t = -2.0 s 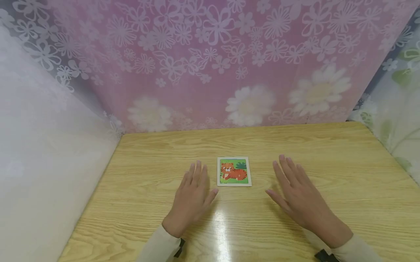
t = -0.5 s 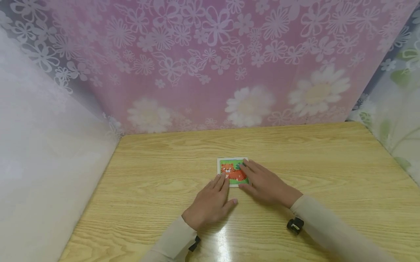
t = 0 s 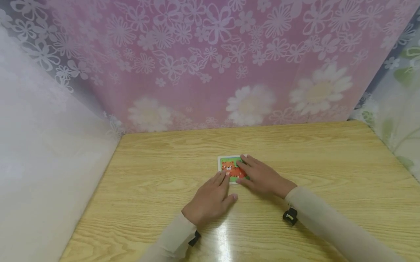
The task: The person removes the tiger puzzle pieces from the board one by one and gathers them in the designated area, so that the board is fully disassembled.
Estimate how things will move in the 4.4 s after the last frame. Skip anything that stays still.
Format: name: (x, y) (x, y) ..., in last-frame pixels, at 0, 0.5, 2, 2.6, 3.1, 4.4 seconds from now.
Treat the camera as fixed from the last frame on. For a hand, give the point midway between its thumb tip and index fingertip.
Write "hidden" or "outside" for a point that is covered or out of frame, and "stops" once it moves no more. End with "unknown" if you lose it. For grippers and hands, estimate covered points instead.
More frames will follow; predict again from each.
left hand: (236, 184) (228, 171) (225, 160) stops

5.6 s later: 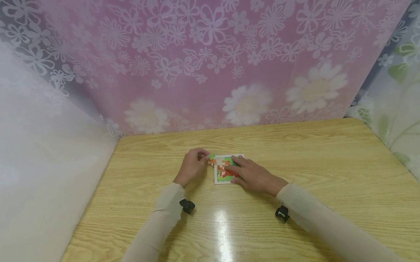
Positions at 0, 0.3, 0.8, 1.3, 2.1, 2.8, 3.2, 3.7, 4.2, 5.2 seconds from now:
green puzzle corner piece with tiger ear: (212, 160) (203, 161) (191, 162) (188, 164) stops
left hand: (214, 156) (205, 157) (195, 159) (191, 161) (190, 162) (191, 162) (191, 163) (191, 162) (210, 162) (226, 169)

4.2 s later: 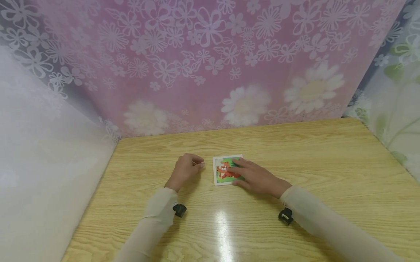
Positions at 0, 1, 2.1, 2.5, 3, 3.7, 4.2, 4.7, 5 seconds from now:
puzzle piece with tiger face: (221, 171) (222, 170) (222, 171) (222, 170) (221, 169) (213, 169) (201, 172) (192, 176) (189, 178)
left hand: (208, 163) (224, 170) (224, 169) (223, 166) (223, 167) (214, 166) (203, 169) (194, 172) (192, 174)

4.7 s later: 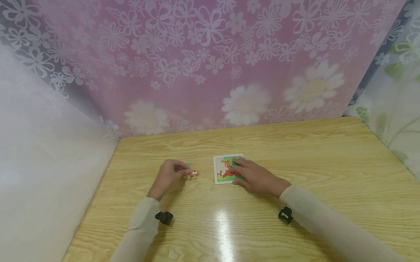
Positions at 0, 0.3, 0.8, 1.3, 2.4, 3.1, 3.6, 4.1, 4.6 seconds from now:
left hand: (195, 171) (193, 173) (190, 173) (190, 174) (199, 170) (222, 174) (225, 177) stops

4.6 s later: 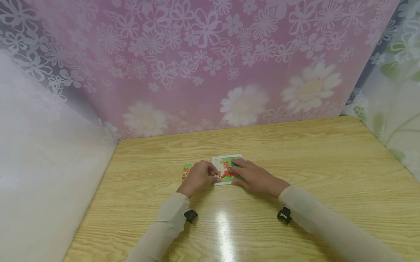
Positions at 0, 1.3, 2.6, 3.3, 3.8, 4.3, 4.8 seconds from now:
green puzzle corner piece with tiger paws: (222, 178) (209, 176) (185, 187) stops
left hand: (224, 177) (211, 172) (187, 184) (188, 186) (189, 186) (192, 181) (213, 170)

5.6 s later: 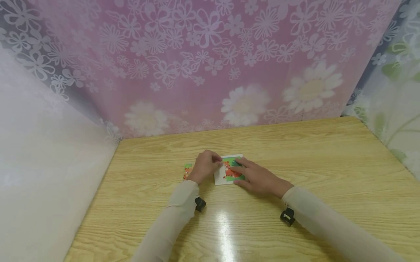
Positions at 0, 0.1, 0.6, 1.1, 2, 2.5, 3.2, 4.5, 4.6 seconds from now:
mostly green puzzle edge piece: (228, 160) (228, 160) (228, 160) (228, 160) (227, 159) (216, 159) (200, 164) stops
left hand: (227, 161) (227, 161) (227, 161) (227, 161) (226, 160) (215, 159) (198, 165) stops

